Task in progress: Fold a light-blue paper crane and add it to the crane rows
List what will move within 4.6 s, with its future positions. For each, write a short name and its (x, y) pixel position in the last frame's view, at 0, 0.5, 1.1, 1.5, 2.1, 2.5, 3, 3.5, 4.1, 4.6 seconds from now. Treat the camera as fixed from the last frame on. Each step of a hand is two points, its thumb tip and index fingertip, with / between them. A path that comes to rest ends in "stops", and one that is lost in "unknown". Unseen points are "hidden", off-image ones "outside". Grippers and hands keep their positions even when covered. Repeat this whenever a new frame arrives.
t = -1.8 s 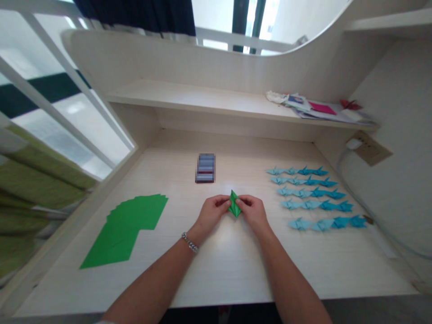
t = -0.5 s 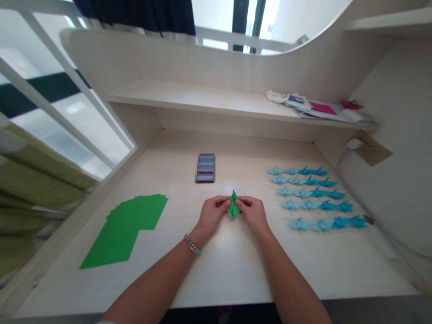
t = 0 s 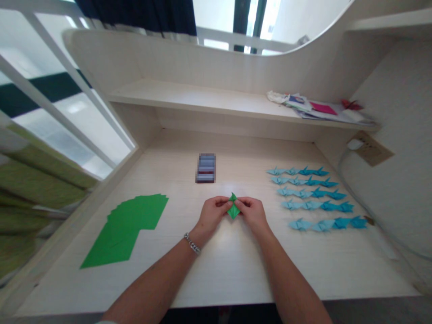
green folded origami paper: (234, 207) (235, 211) (235, 217) (235, 217) (235, 218) (235, 219) (236, 218) (233, 206) (234, 199) (235, 199)
left hand: (235, 204)/(233, 201) (236, 207)/(236, 206) (236, 215)/(236, 215) (236, 215)/(236, 215) (236, 215)/(236, 216) (236, 216)/(237, 217) (237, 216)/(237, 215) (233, 203)/(233, 200) (236, 206)/(233, 195) (238, 214)/(235, 195)

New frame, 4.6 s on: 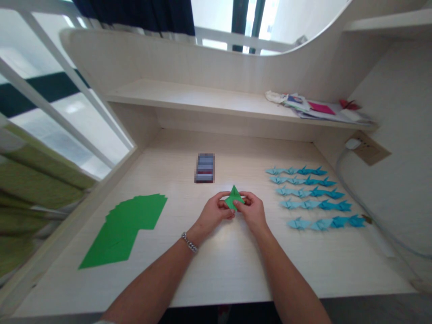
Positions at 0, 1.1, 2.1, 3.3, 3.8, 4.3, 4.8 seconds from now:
green folded origami paper: (234, 199) (232, 209) (235, 204) (231, 198) stops
left hand: (237, 214)/(234, 195) (231, 204)/(233, 202) (237, 215)/(235, 204) (231, 200)/(229, 196) stops

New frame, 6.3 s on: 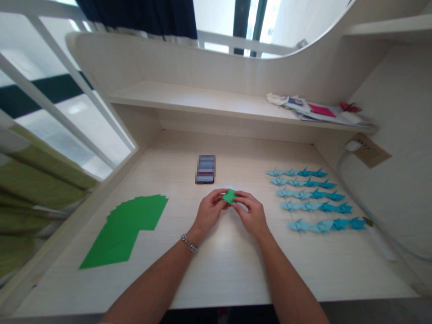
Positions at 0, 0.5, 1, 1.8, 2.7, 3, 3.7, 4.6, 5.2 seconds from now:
green folded origami paper: (229, 196) (233, 200) (229, 207) (229, 205) (228, 205) (228, 205) (227, 204) (228, 205) (231, 205)
left hand: (229, 201)/(229, 192) (230, 202)/(232, 194) (230, 208)/(235, 201) (231, 203)/(233, 201) (230, 204)/(231, 198) (226, 207)/(229, 197) (230, 202)/(231, 201) (232, 205)/(235, 199) (234, 205)/(237, 199)
right hand: (235, 205)/(232, 199) (243, 198)/(240, 193) (238, 202)/(234, 199) (237, 202)/(234, 203) (233, 205)/(231, 198) (236, 206)/(232, 202) (234, 204)/(231, 199) (233, 206)/(231, 198) (237, 202)/(233, 198)

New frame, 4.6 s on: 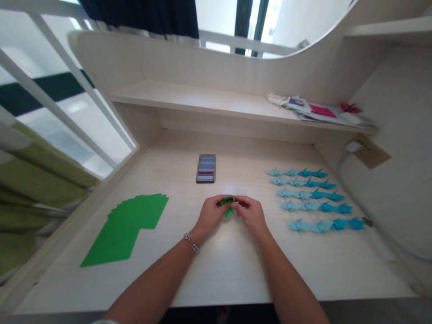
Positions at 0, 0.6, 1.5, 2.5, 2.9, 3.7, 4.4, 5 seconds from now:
green folded origami paper: (229, 204) (231, 204) (231, 204) (232, 204) (230, 206) (233, 212) (231, 207) (231, 206)
left hand: (233, 204)/(235, 199) (235, 204)/(237, 198) (236, 208)/(236, 198) (235, 205)/(237, 198) (234, 204)/(235, 201) (237, 210)/(237, 214) (234, 205)/(235, 202) (235, 206)/(234, 199)

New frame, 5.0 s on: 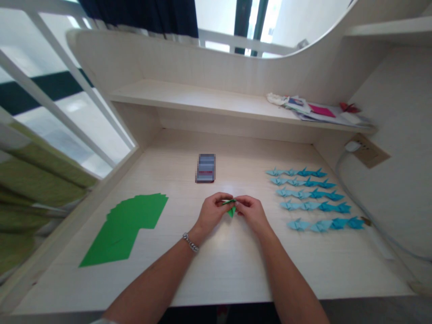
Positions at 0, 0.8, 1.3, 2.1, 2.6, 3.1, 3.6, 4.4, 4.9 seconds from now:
green folded origami paper: (231, 205) (234, 203) (237, 202) (233, 204) (234, 204) (233, 207) (233, 205) (235, 214) (235, 215)
left hand: (235, 205)/(233, 198) (230, 199)/(233, 196) (232, 201)/(235, 198) (233, 203)/(234, 201) (234, 205)/(234, 202) (233, 205)/(235, 203) (233, 204)/(234, 203) (237, 210)/(237, 211) (237, 208)/(237, 211)

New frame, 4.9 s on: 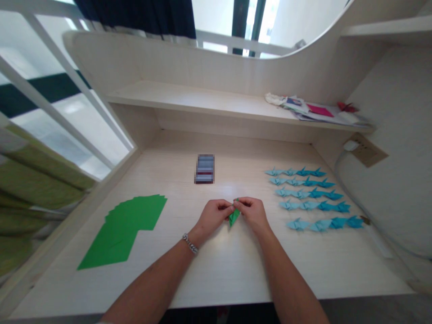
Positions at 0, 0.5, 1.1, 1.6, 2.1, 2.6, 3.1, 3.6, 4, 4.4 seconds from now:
green folded origami paper: (234, 215) (234, 216) (235, 214) (234, 204) (234, 202) (236, 200) (237, 200) stops
left hand: (236, 208)/(236, 212) (236, 211)/(236, 214) (237, 210)/(237, 213) (234, 204)/(234, 200) stops
right hand: (235, 204)/(233, 203) (235, 203)/(235, 204) (237, 201)/(236, 202) (235, 203)/(234, 201) (235, 202)/(234, 200) (236, 200)/(235, 198) (239, 198)/(238, 196) stops

